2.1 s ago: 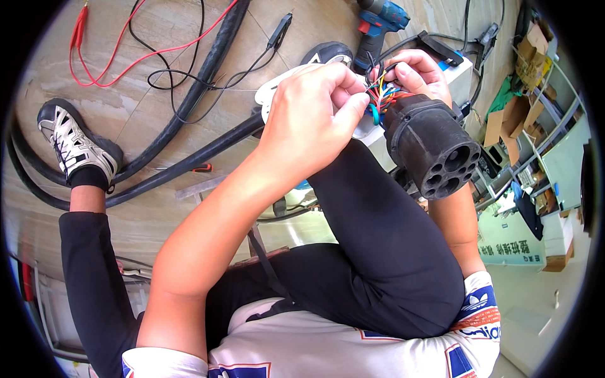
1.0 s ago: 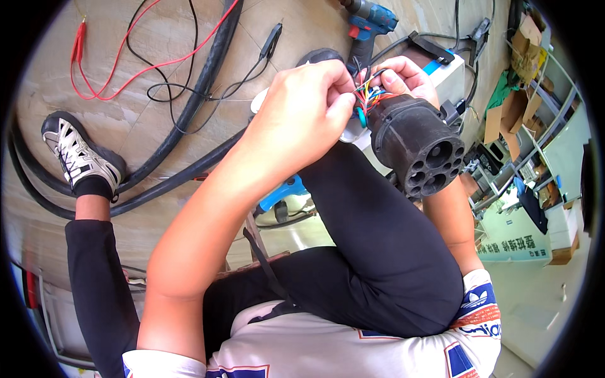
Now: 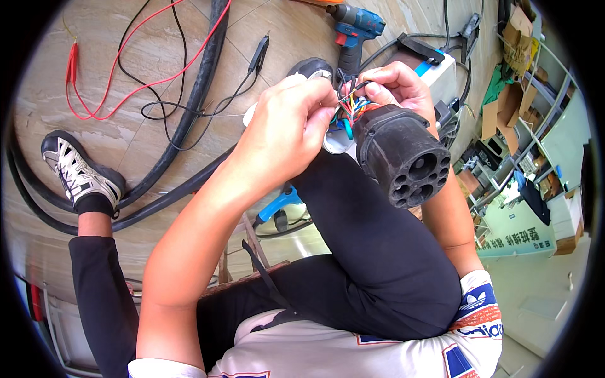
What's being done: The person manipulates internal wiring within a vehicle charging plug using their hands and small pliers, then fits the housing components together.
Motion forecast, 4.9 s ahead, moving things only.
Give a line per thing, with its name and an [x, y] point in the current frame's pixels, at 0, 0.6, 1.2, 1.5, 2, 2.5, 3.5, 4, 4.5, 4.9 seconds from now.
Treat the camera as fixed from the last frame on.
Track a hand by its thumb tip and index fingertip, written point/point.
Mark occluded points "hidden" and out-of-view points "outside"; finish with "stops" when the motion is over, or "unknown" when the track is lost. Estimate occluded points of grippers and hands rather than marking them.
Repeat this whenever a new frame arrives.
left hand: [328, 110]/[326, 104] [321, 104]/[324, 99] [330, 115]/[331, 106] [330, 115]/[331, 108] [315, 106]/[324, 94] [323, 105]/[338, 91] [332, 107]/[339, 93] [333, 98]/[332, 86] [329, 107]/[333, 96] [332, 108]/[337, 98]
right hand: [366, 84]/[366, 80] [370, 86]/[361, 85] [366, 83]/[359, 83] [366, 85]/[361, 85] [365, 82]/[359, 83] [366, 84]/[361, 80] [364, 87]/[357, 83] [363, 84]/[354, 77] [364, 84]/[358, 79] [364, 90]/[359, 85]

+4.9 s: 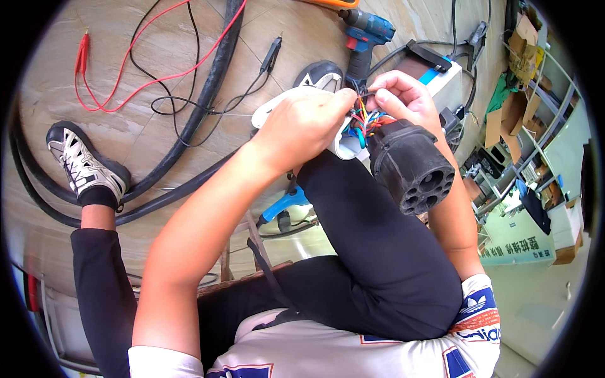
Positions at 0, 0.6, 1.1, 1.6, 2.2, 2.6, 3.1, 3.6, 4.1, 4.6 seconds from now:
white charging plug with black head and cable: [359, 139] [352, 140] [353, 138] [353, 139] [353, 139] [348, 138] [343, 136] stops
black test clip with lead: [271, 55] [272, 57] [269, 108] [298, 133] [304, 137] [305, 93] stops
left hand: [344, 112]/[348, 102] [266, 64]/[259, 53] [266, 120]/[281, 108] [306, 158]/[303, 150] [316, 153]/[319, 153] [289, 82]/[295, 84] [301, 19]/outside [268, 49]/[271, 29] [99, 67]/[77, 66] [100, 60]/[89, 60]
right hand: [376, 96]/[370, 90] [368, 101]/[370, 97] [367, 98]/[370, 96] [367, 98]/[371, 96] [367, 99]/[370, 95] [364, 101]/[366, 95] [361, 100]/[361, 97] [362, 96]/[362, 94] [370, 88]/[367, 93] [370, 90]/[368, 94]

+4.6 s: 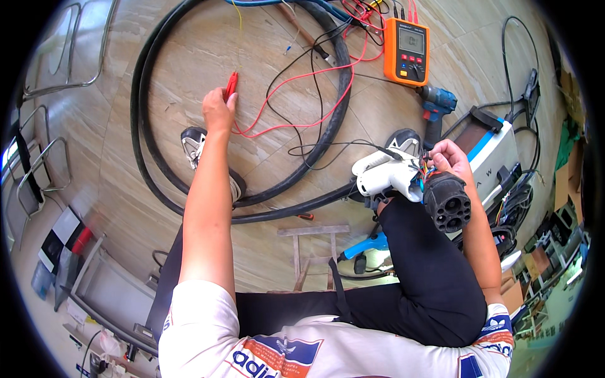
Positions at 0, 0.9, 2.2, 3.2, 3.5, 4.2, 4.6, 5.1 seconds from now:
red test clip with lead: [232, 86] [237, 86] [250, 91] [233, 92] [235, 93] [232, 93] [226, 114] [230, 113]
left hand: [236, 95]/[226, 92] [241, 96]/[230, 92] [250, 102]/[246, 96] [241, 99]/[226, 97] [242, 99]/[226, 97] [237, 100]/[223, 97] [234, 117]/[214, 113] [395, 163]/[400, 145]

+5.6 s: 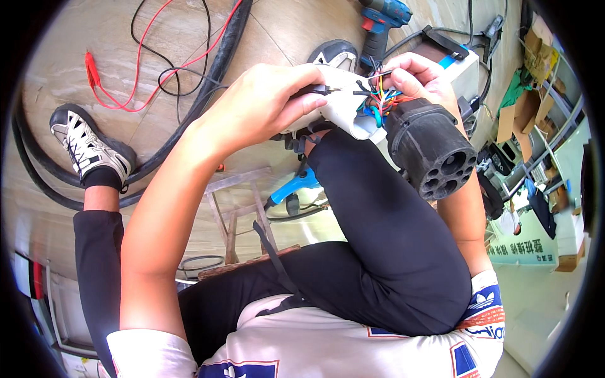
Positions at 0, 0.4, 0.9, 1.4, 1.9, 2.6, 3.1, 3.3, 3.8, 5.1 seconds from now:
white charging plug with black head and cable: [374, 119] [375, 119] [369, 112] [379, 117] [360, 97] [308, 50] [270, 100] [266, 103] [264, 91] [260, 87]
black test clip with lead: [312, 91] [303, 93] [257, 44] [277, 22] stops
left hand: [320, 104]/[319, 87] [311, 106]/[307, 86] [261, 65]/[252, 38] [354, 91]/[349, 80] [257, 88]/[252, 80] [277, 87]/[281, 79] [254, 113]/[261, 114] [238, 118]/[238, 128] unknown
right hand: [392, 71]/[384, 75] [385, 70]/[380, 74] [378, 61]/[376, 66] [381, 66]/[379, 71] [376, 42]/[376, 50] outside [268, 74]/[276, 46] [261, 81]/[274, 61] [263, 78]/[277, 58] unknown

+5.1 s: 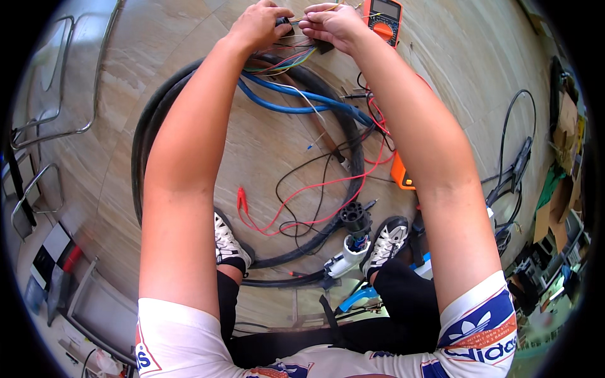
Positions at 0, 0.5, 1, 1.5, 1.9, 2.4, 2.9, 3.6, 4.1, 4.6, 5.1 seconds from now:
white charging plug with black head and cable: [353, 248] [353, 248] [353, 248] [353, 248] [353, 248] [353, 248] [353, 248] [350, 237] [348, 240] [321, 362] outside
small black wired connector: [283, 25] [275, 23] [272, 14] [276, 25] [266, 19] [258, 16] [263, 33] [263, 33] [263, 33] [263, 33] hidden
left hand: [287, 27]/[290, 13] [277, 28]/[279, 14] [274, 19]/[268, 5] [280, 33]/[270, 9] [269, 26]/[255, 7] [269, 26]/[238, 2] [224, 67]/[215, 52] [347, 265]/[335, 244] [344, 265]/[338, 246] [331, 357]/[330, 341] outside
right hand: [304, 11]/[301, 13] [306, 18]/[303, 15] [297, 0]/[291, 13] outside/[288, 10] outside/[307, 1] [391, 52]/[380, 56] [434, 177]/[426, 173] [387, 224]/[383, 216] [415, 276]/[416, 262] [346, 373]/[360, 349] outside/[326, 377]

